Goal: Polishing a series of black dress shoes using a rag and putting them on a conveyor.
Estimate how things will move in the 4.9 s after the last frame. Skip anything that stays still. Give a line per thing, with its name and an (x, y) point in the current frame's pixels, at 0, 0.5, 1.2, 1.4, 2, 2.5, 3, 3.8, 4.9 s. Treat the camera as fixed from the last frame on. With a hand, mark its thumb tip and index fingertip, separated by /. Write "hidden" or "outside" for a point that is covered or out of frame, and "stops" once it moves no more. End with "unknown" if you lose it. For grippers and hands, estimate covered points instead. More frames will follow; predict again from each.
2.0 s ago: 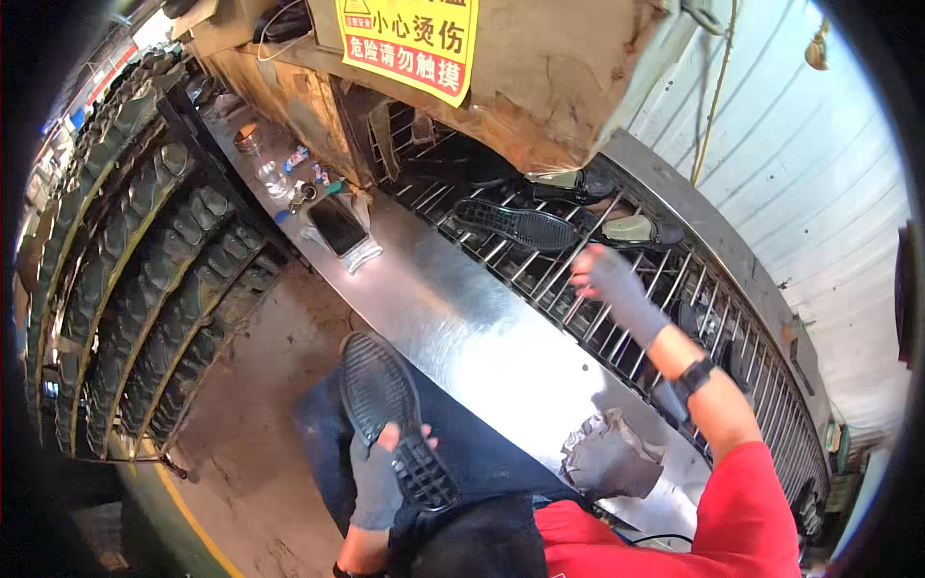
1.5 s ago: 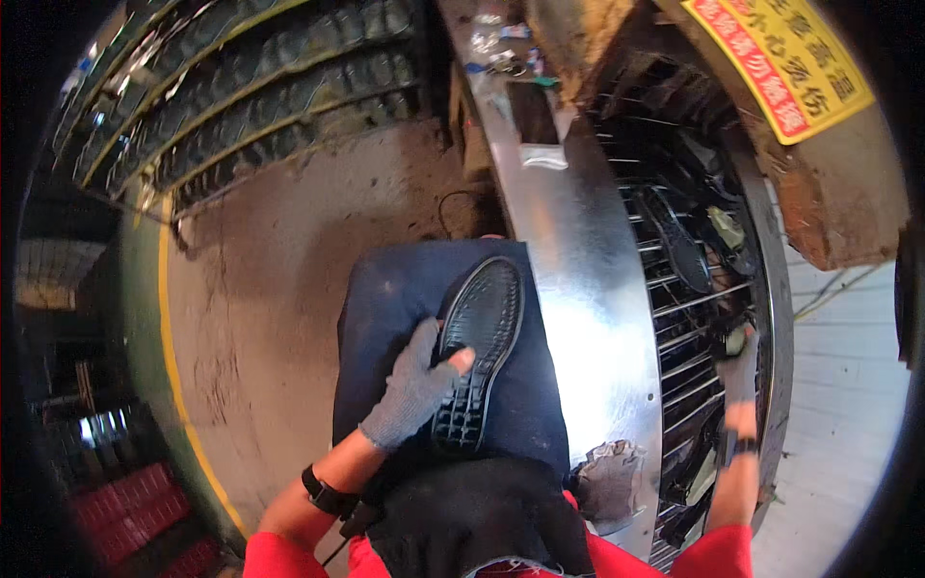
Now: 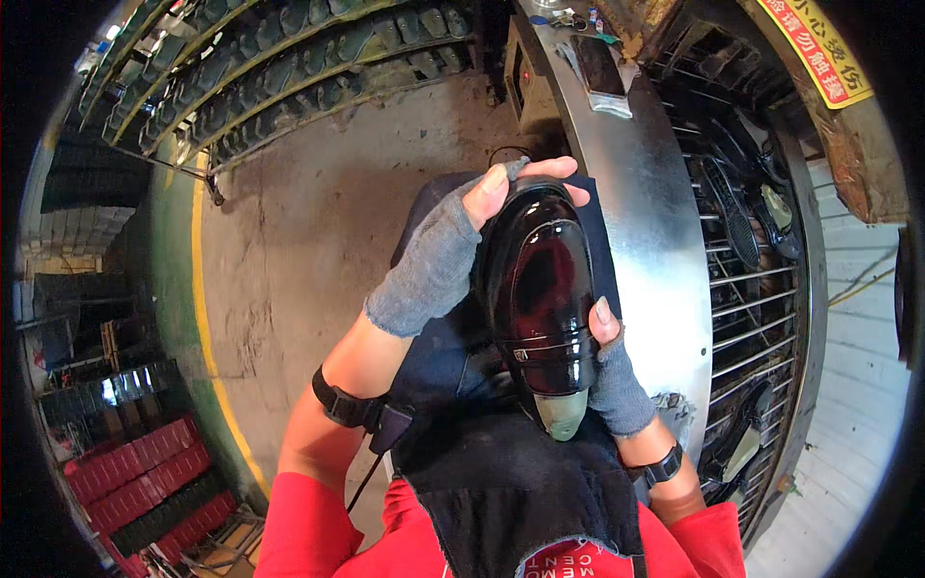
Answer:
black rubber sole: (491, 275) (532, 214) (467, 258) (529, 262) (571, 265) (539, 362) (530, 428) (578, 233) (547, 268)
glossy black shoe on last: (542, 303) (548, 306) (505, 331) (553, 320) (628, 277) (608, 369) (584, 426) (609, 223) (512, 304)
left hand: (491, 153)/(566, 163) (564, 327)/(576, 189) (444, 400)/(404, 193) (423, 413)/(459, 223) (582, 273)/(574, 238) (542, 406)/(552, 304) (528, 329)/(540, 369) (496, 215)/(519, 211) (432, 235)/(511, 250)
right hand: (599, 294)/(536, 293) (598, 310)/(534, 314) (587, 368)/(546, 337) (657, 326)/(616, 315) (583, 342)/(598, 258) (552, 433)/(575, 315) (548, 489)/(571, 375) (467, 517)/(499, 390) (553, 376)/(555, 350)

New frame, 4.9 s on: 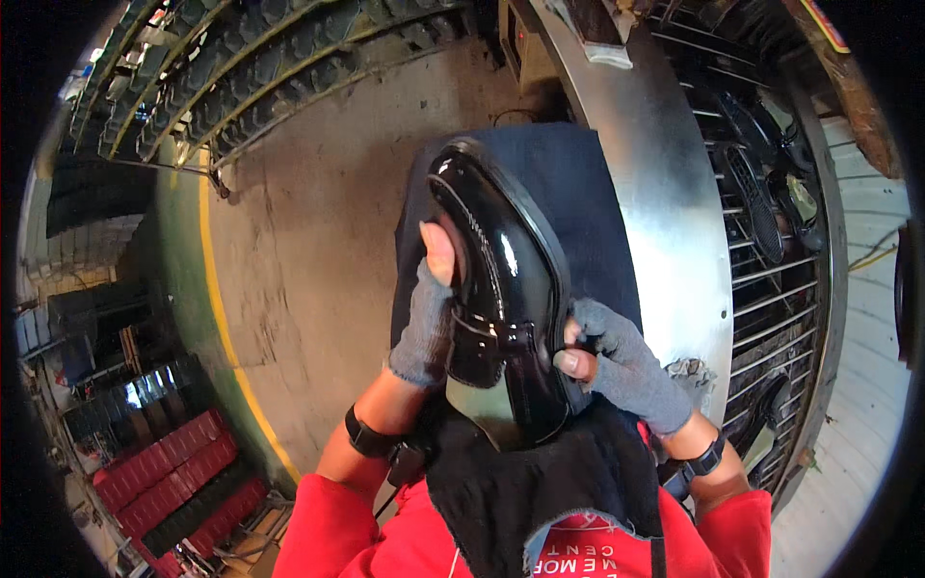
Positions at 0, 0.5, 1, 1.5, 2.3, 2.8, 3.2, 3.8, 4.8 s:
black rubber sole: (546, 246) (483, 173) (475, 294) (513, 307) (659, 251) hidden hidden hidden (753, 406)
glossy black shoe on last: (499, 296) (483, 279) (510, 303) (524, 287) (686, 236) hidden hidden hidden (778, 416)
black rubber sole: (754, 199) (754, 199) (754, 199) (754, 199) (754, 199) (754, 199) (726, 193) (560, 250) (527, 321)
glossy black shoe on last: (802, 205) (802, 205) (802, 205) (802, 205) (802, 205) (802, 205) (802, 205) (787, 232) (589, 274)
left hand: (419, 220)/(508, 227) (464, 305)/(445, 226) (509, 141)/(551, 100) (473, 209)/(490, 157) (579, 205)/(610, 222) (536, 216)/(547, 238) (534, 215)/(553, 228) (550, 268)/(560, 256) (558, 194)/(556, 158)
right hand: (558, 363)/(560, 333) (524, 317)/(528, 219) (592, 232)/(514, 235) (571, 350)/(558, 307) (729, 244)/(680, 231) (745, 304)/(777, 271) (705, 233)/(718, 179) (781, 265)/(791, 228) (618, 345)/(640, 259)

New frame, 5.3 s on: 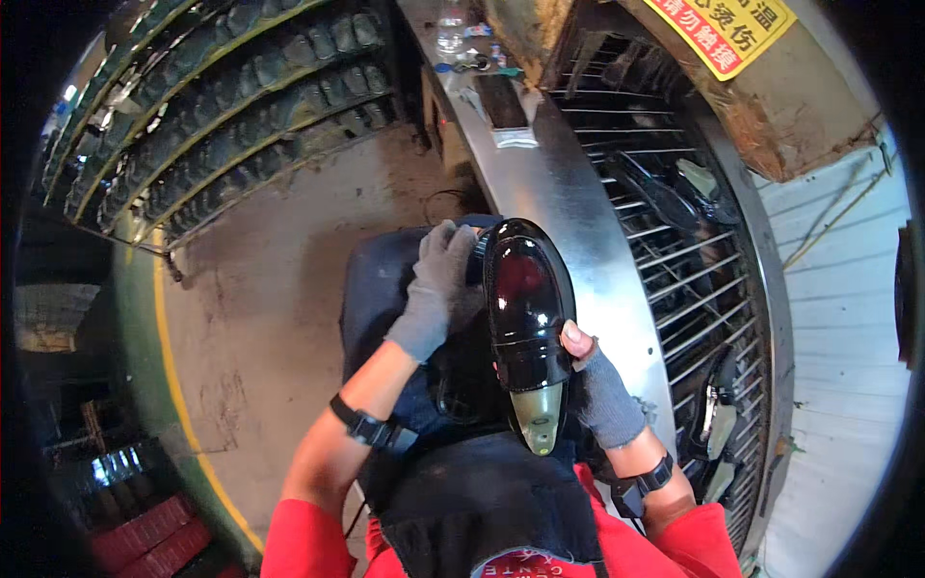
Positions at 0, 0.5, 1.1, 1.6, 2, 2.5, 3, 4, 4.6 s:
black rubber sole: (462, 347) (438, 304) (481, 243) (438, 292) (401, 307) (490, 309) (476, 344) (477, 424) (508, 315)
glossy black shoe on last: (528, 329) (490, 337) (486, 341) (459, 363) (418, 376) (541, 318) (516, 346) (488, 418) (457, 336)
left hand: (474, 247)/(467, 223) (403, 200)/(472, 180) (447, 263)/(493, 213) (471, 383)/(453, 260) (382, 427)/(326, 291) (505, 308)/(496, 259) (495, 366)/(477, 305) (454, 329)/(481, 348) (395, 266)/(456, 271)
right hand: (568, 319)/(516, 331) (542, 304)/(483, 318) (541, 314)/(485, 318) (509, 344)/(464, 359) (545, 371)/(491, 368) (537, 368)/(526, 291) (495, 401)/(505, 315) (507, 461)/(503, 364) (431, 520)/(434, 469)

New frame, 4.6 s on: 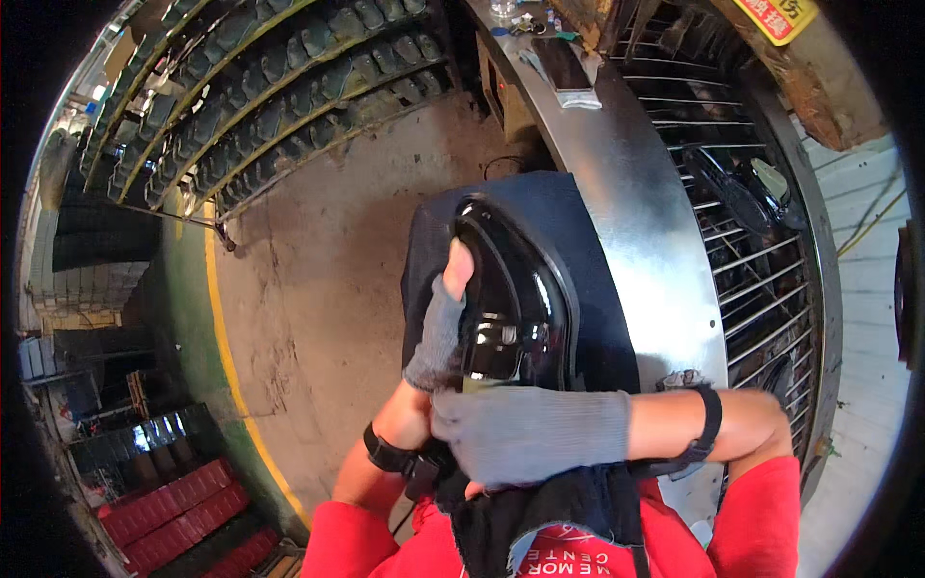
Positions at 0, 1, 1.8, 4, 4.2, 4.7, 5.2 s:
black rubber sole: (564, 289) (487, 252) (484, 283) hidden hidden hidden hidden
glossy black shoe on last: (513, 311) (482, 332) (531, 300) hidden hidden hidden hidden
black rubber sole: (727, 191) (727, 191) (727, 191) (717, 209) (628, 219) (545, 277) (535, 276)
glossy black shoe on last: (773, 189) (773, 189) (773, 189) (773, 189) (773, 189) (766, 201) (755, 255)
left hand: (447, 236)/(511, 242) (380, 310)/(463, 273) (468, 284)/(474, 190) (541, 268)/(551, 271) (616, 294)/(622, 243) (528, 301)/(532, 283) (532, 297)/(542, 284)
right hand: (474, 503)/(482, 450) (506, 389)/(523, 248) (567, 290)/(529, 260) (725, 235)/(728, 247) (699, 187)/(670, 199) (752, 233)/(763, 204) (759, 273)/(784, 271)

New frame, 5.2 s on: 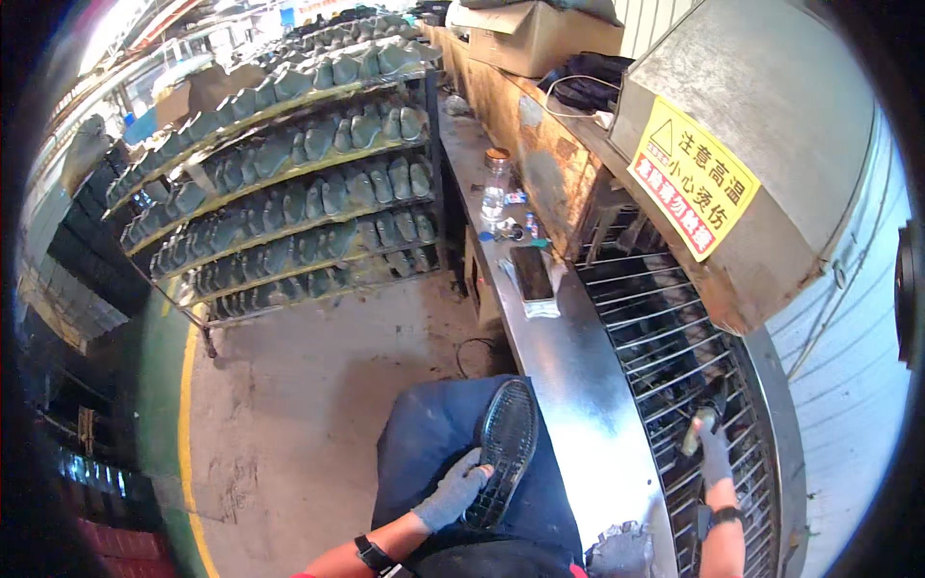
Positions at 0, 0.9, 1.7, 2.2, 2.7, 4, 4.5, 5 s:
black rubber sole: (502, 451) (494, 478) (461, 450) (489, 418) (471, 447) (497, 474) (488, 522) (481, 535)
glossy black shoe on last: (704, 419) (522, 484) (505, 478) (499, 482) (483, 494) (528, 481) (522, 538) (518, 553)
left hand: (498, 467)/(507, 457) (482, 395)/(526, 384) (454, 376)/(506, 369) (475, 435)/(512, 391) (490, 506)/(478, 420) (506, 494)/(502, 455) (487, 504)/(503, 516) (479, 496)/(492, 522)
right hand: (708, 433)/(734, 425) (558, 479)/(514, 479) (548, 457)/(504, 459) (548, 462)/(504, 463) (529, 478)/(489, 488) (504, 521)/(525, 462) outside/(527, 507) outside/(522, 525)

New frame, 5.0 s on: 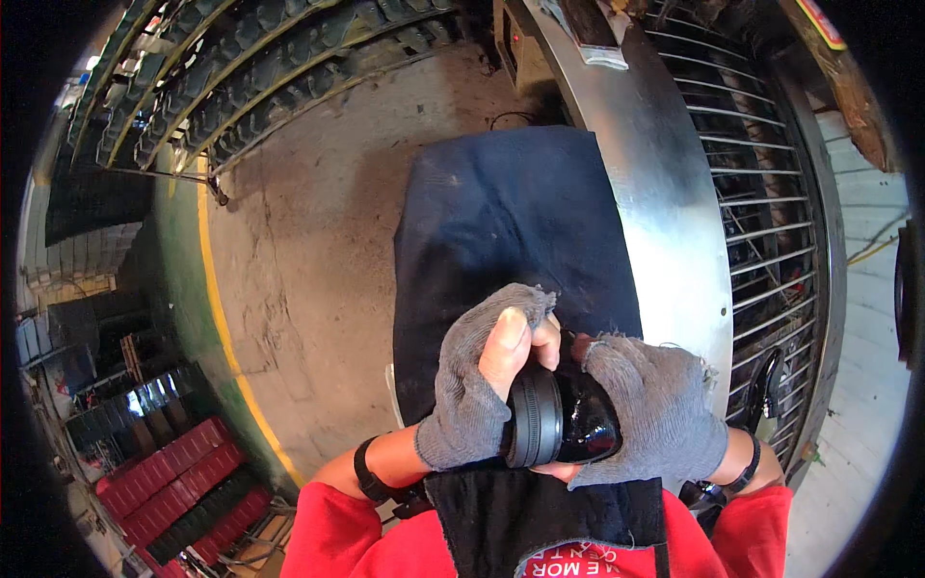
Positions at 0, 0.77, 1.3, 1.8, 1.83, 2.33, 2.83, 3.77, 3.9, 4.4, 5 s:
black rubber sole: (533, 418) (467, 467) (556, 246) (553, 206) (552, 205) (544, 192) (517, 318) (515, 176) (537, 189) (760, 334) (769, 339)
glossy black shoe on last: (585, 419) (521, 471) (501, 302) (555, 314) (556, 314) (551, 318) (554, 311) (551, 180) (581, 192) (774, 351) (777, 361)
left hand: (525, 314)/(543, 356) (469, 239)/(495, 207) (411, 228)/(514, 228) (451, 289)/(511, 229) (461, 294)/(513, 231) (528, 308)/(504, 238) (521, 114)/(557, 150) (526, 219)/(522, 195) (528, 228)/(525, 195) (543, 232)/(545, 226) (528, 264)/(508, 253)
right hand: (550, 478)/(585, 357) (522, 563)/(510, 361) (575, 323)/(598, 287) (553, 339)/(577, 193) (549, 337)/(577, 189) (560, 327)/(568, 182) (599, 259)/(537, 284) (567, 226)/(554, 220) (600, 213)/(566, 199) (755, 369)/(771, 359) (684, 210)/(663, 196)

